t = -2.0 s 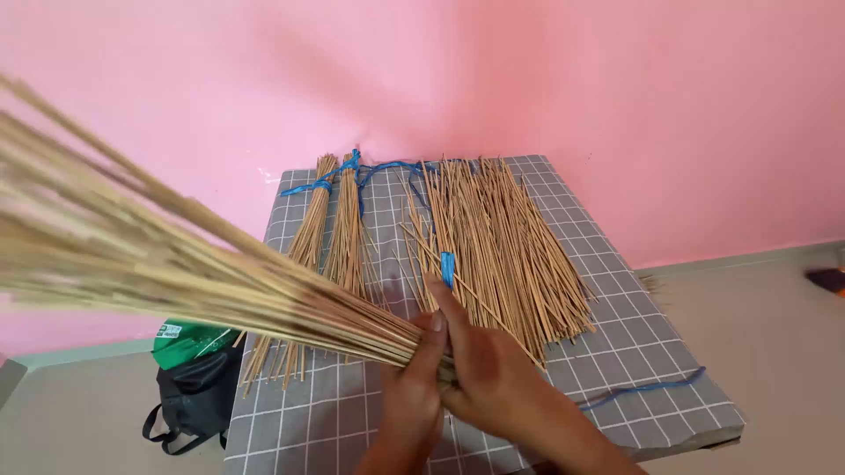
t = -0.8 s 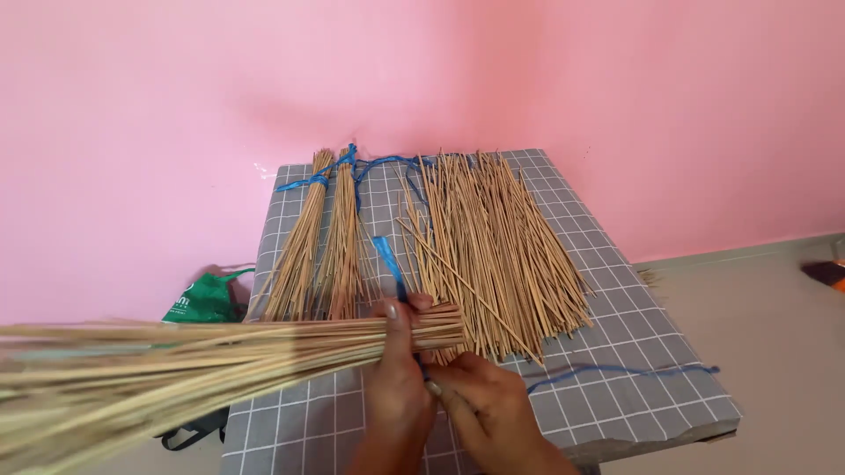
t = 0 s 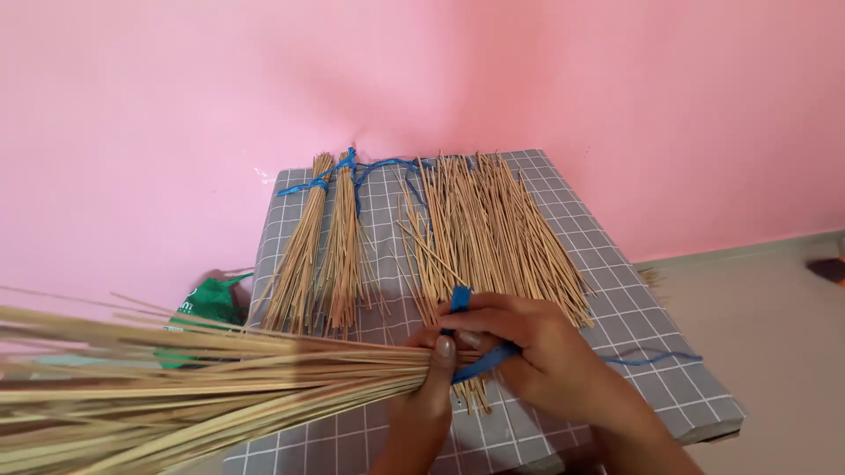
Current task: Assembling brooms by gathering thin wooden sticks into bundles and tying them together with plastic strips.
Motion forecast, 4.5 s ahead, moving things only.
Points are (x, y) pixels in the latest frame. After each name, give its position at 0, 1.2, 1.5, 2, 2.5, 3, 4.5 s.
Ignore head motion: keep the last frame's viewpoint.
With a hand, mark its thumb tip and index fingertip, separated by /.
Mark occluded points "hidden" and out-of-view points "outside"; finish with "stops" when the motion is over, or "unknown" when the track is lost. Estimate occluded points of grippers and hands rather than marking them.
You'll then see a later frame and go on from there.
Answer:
bundle of thin wooden sticks: (231, 385) (234, 380) (233, 372) (234, 366) (231, 338) (233, 327) (236, 271)
blue plastic strip: (491, 359) (481, 404) (482, 404) (489, 413) (494, 434) (495, 435) (488, 428)
left hand: (445, 343)/(453, 346) (421, 330)/(428, 335) (408, 327)/(419, 326) (425, 338)/(437, 348) (449, 337)/(466, 320) (438, 329)/(458, 310) (455, 339)/(455, 338)
right hand: (471, 339)/(437, 316) (477, 370)/(461, 238) (489, 327)/(581, 207) (442, 409)/(414, 346) (448, 405)/(413, 354) (440, 393)/(410, 346) (449, 382)/(403, 348)

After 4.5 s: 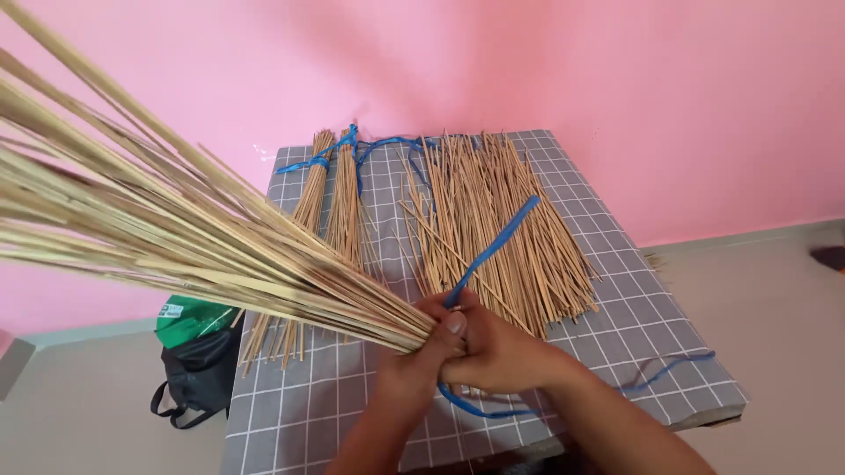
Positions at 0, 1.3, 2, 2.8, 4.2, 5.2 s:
bundle of thin wooden sticks: (231, 251) (242, 362) (283, 355) (327, 370) (236, 354) (326, 352)
blue plastic strip: (488, 413) (462, 292) (513, 348) (466, 248) (514, 356) (496, 291)
left hand: (457, 323)/(457, 322) (491, 325)/(492, 325) (485, 318)/(481, 286) (485, 304)/(483, 259) (463, 336)/(468, 314) (474, 271)/(458, 284)
right hand: (450, 366)/(403, 332) (495, 319)/(493, 304) (520, 317)/(486, 294) (478, 286)/(487, 320) (586, 246)/(497, 189) (505, 318)/(485, 287)

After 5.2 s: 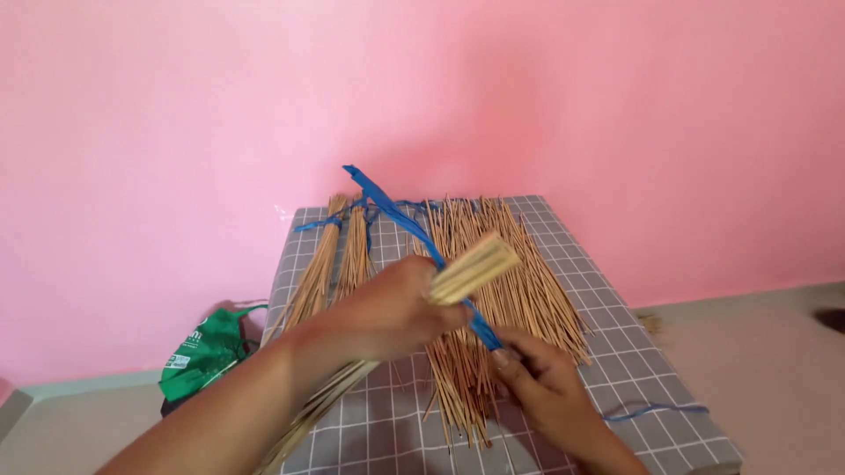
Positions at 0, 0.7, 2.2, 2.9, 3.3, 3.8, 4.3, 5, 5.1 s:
bundle of thin wooden sticks: (337, 385) (247, 382) (273, 355) (262, 372) (264, 383) (301, 395) (292, 373) (279, 410) (291, 421)
blue plastic strip: (486, 335) (483, 352) (500, 371) (472, 381) (459, 334) (520, 389) (504, 395) (475, 375) (483, 389)
left hand: (465, 316)/(452, 327) (424, 360)/(442, 352) (443, 364)/(441, 380) (434, 364)/(434, 366) (423, 329)/(420, 333) (485, 377)/(480, 377) (469, 386)/(469, 386) (446, 381)/(444, 380) (440, 402)/(452, 396)
right hand: (495, 361)/(477, 333) (523, 347)/(502, 338) (552, 400)/(532, 381) (526, 368)/(508, 365) (489, 420)/(485, 421) (505, 351)/(500, 360) (530, 343)/(530, 353) (504, 377)/(490, 377) (501, 370)/(499, 378)

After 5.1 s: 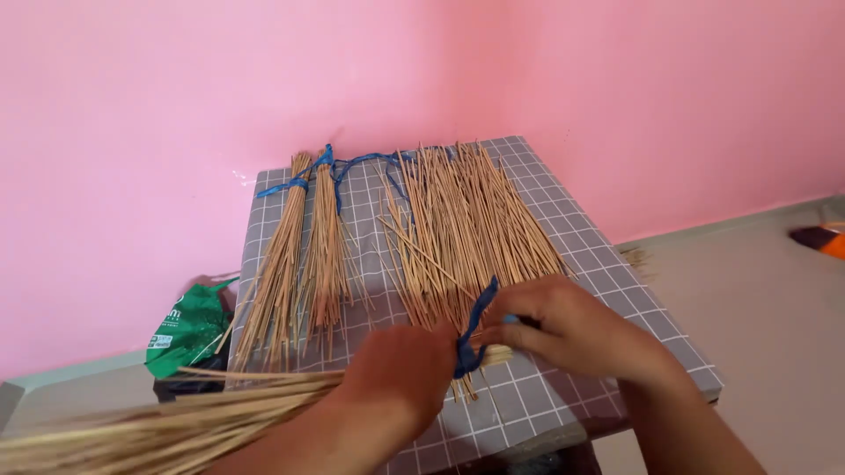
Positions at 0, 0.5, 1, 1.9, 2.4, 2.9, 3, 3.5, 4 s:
bundle of thin wooden sticks: (264, 406) (386, 443) (367, 421) (365, 447) (367, 443) stops
blue plastic strip: (466, 354) (465, 341) (426, 311) (424, 307) (430, 312) (417, 313) stops
left hand: (423, 369)/(435, 362) (477, 358)/(459, 365) (445, 323)/(422, 333) (406, 312)/(412, 299) (417, 318)/(419, 315) (415, 308)/(421, 321) (418, 310)/(421, 320) (420, 304)/(420, 313) (414, 311)/(416, 303)
right hand: (483, 336)/(482, 342) (465, 319)/(477, 321) (420, 296)/(447, 269) (408, 295)/(413, 287) (419, 293)/(441, 237) (409, 310)/(404, 268) (409, 308)/(403, 271) (414, 310)/(409, 293) (420, 299)/(412, 297)

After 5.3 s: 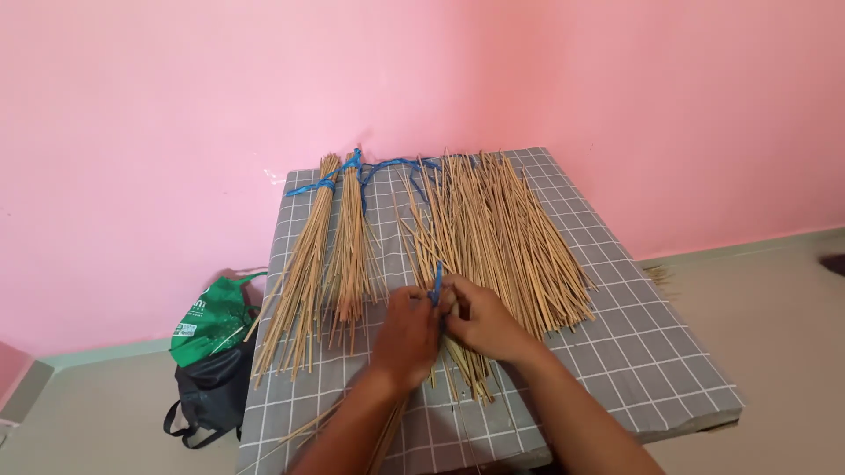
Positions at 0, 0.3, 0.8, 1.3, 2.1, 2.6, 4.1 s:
bundle of thin wooden sticks: (392, 422) (390, 421) (391, 422) (392, 418) (394, 408) (392, 413) (430, 284)
blue plastic strip: (434, 293) (432, 310) (434, 312) (433, 314) (430, 314) (443, 314) (407, 179)
left hand: (436, 307)/(442, 309) (429, 304)/(427, 319) (429, 301)/(426, 313) (427, 297)/(426, 310) (417, 302)/(411, 311) (441, 363)/(418, 335) (444, 304)/(424, 295)
right hand: (447, 319)/(440, 307) (432, 327)/(439, 319) (437, 311)/(444, 310) (444, 314)/(446, 333) (466, 324)/(464, 342) (464, 293)/(460, 310) (428, 310)/(452, 277)

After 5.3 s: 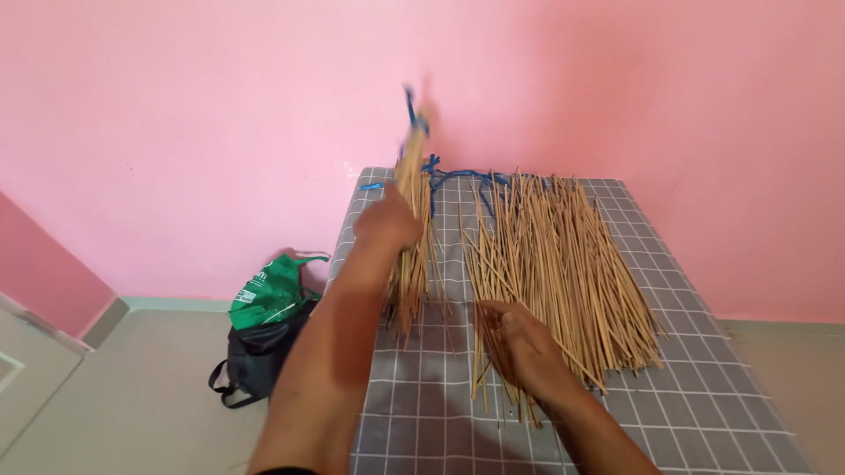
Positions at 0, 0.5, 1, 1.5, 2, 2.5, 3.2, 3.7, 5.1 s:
bundle of thin wooden sticks: (400, 211) (418, 230) (401, 233) (402, 236) stops
blue plastic strip: (420, 125) (443, 158) (416, 164) stops
left hand: (410, 225)/(386, 186) (415, 226)/(416, 223) (421, 240)/(394, 227) (419, 222)/(365, 209) (418, 223)/(376, 212) (530, 329)/(498, 295) (515, 301)/(497, 283) (537, 319)/(514, 283) (548, 322)/(529, 294)
right hand: (506, 311)/(482, 302) (494, 323)/(474, 311) (485, 332)/(467, 324) (480, 341)/(466, 329) (500, 319)/(500, 305) (584, 279)/(594, 259) (595, 276)/(624, 259) (573, 271)/(578, 273) (573, 283)/(581, 274)

